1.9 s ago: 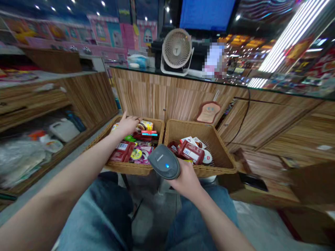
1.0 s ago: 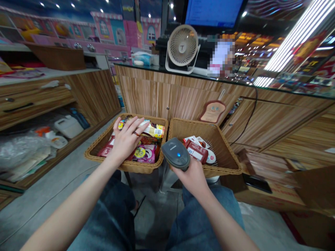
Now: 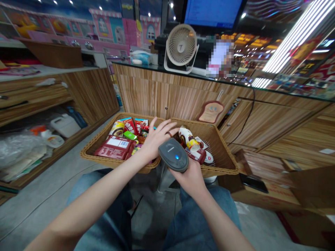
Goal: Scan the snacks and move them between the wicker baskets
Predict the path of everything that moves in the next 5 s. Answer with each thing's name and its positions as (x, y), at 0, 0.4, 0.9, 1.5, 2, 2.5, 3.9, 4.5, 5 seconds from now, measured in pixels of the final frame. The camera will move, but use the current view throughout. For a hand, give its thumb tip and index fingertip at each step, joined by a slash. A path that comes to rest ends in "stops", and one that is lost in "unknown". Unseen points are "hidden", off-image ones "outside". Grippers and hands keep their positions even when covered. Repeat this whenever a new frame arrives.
gray barcode scanner: (174, 155) (173, 155) (173, 156) (172, 155) (172, 156) (170, 156) (168, 163) stops
dark red snack packet: (115, 147) (115, 147) (119, 148) (129, 144) (138, 146) (140, 133) (193, 155) stops
yellow and blue shaped pouch: hidden hidden hidden hidden hidden hidden (126, 149) (130, 148) (135, 145)
left hand: (172, 137)/(179, 129) (143, 135)/(147, 124) (121, 150)/(120, 136) (132, 136)/(129, 135) (141, 155)/(138, 137) (140, 143)/(141, 123) (172, 144)/(179, 130) (128, 157)/(131, 143) (131, 153)/(127, 146)
right hand: (170, 164)/(170, 160) (171, 164)/(170, 161) (170, 165)/(169, 162) (169, 165)/(169, 162) (169, 165)/(169, 162) (169, 165)/(167, 161) (167, 172)/(167, 167) stops

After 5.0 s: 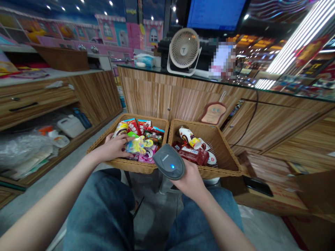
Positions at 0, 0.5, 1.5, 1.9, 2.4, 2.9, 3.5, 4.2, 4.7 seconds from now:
yellow and blue shaped pouch: (139, 145) (148, 131) (156, 133) (199, 148) hidden hidden hidden hidden hidden
left hand: (134, 153)/(131, 146) (142, 140)/(144, 122) (149, 141)/(149, 125) (185, 149)/(187, 131) (149, 139)/(152, 128) (145, 136)/(145, 138) (153, 136)/(152, 136) (136, 146)/(128, 148) (134, 146)/(126, 152)

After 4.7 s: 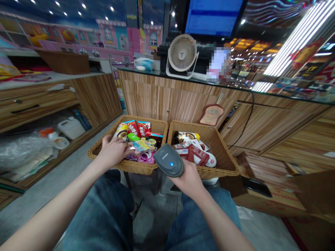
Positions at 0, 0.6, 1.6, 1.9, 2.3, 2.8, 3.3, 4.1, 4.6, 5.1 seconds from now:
yellow and blue shaped pouch: (142, 145) (153, 134) (192, 133) (209, 151) stops
red and white snack box: hidden hidden hidden hidden hidden (141, 130) (141, 139) (148, 132) (148, 134) (180, 133)
left hand: (134, 147)/(126, 153) (137, 138)/(138, 132) (176, 137)/(174, 130) (170, 144)/(170, 134) (150, 140)/(151, 133) (138, 136)/(140, 136) (139, 143)/(132, 136) (138, 141)/(138, 123) (140, 142)/(140, 124) (170, 142)/(173, 123)

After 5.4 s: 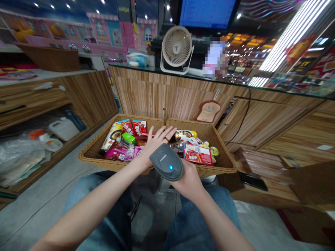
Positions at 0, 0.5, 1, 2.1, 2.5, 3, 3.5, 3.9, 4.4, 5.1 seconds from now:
yellow and white snack tube: (111, 137) (114, 132) (118, 134) (131, 142) (130, 136) (138, 142) (132, 137) (140, 138) stops
left hand: (173, 146)/(176, 130) (125, 133)/(114, 130) (123, 139)/(116, 133) (129, 147)/(140, 137) (132, 141)/(136, 131) (138, 146)/(143, 137) (129, 141)/(138, 130) (139, 142)/(146, 129) (137, 145)/(145, 133) (138, 143)/(145, 130)

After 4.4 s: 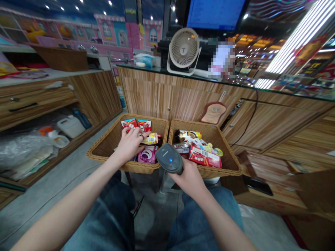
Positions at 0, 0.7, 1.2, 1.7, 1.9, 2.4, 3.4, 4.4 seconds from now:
gray barcode scanner: (169, 159) (169, 160) (173, 165) (171, 167) (169, 166) (169, 166) (173, 163) (169, 161)
yellow and white snack tube: (147, 139) (148, 137) (201, 141) (218, 140) stops
small green box: (140, 136) (140, 136) (140, 136) (140, 136) (142, 137) (139, 128) (153, 147) (144, 141)
left hand: (143, 144)/(150, 132) (143, 142)/(151, 129) (188, 138)/(200, 126) (140, 139)/(145, 124) (136, 141)/(143, 131) (137, 133)/(134, 123) (149, 153)/(154, 137) (137, 141)/(145, 134)
right hand: (169, 168)/(169, 165) (169, 169)/(169, 165) (173, 174)/(174, 170) (170, 175)/(172, 171) (170, 175)/(170, 171) (170, 175)/(170, 170) (173, 172)/(173, 168) (169, 170)/(168, 165)

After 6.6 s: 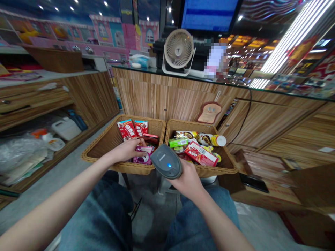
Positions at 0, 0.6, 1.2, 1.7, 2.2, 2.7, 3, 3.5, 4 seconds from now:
pink cartoon candy box: (142, 153) (138, 147) (137, 152) (139, 151) (142, 148) (140, 142) (142, 140) (187, 138) (188, 131)
left hand: (146, 153)/(144, 149) (139, 152)/(144, 139) (138, 146)/(137, 138) (126, 151)/(146, 144) (137, 149)/(139, 143) (134, 144)/(138, 137) (135, 143)/(136, 136) (184, 144)/(184, 132) (139, 140)/(141, 132)

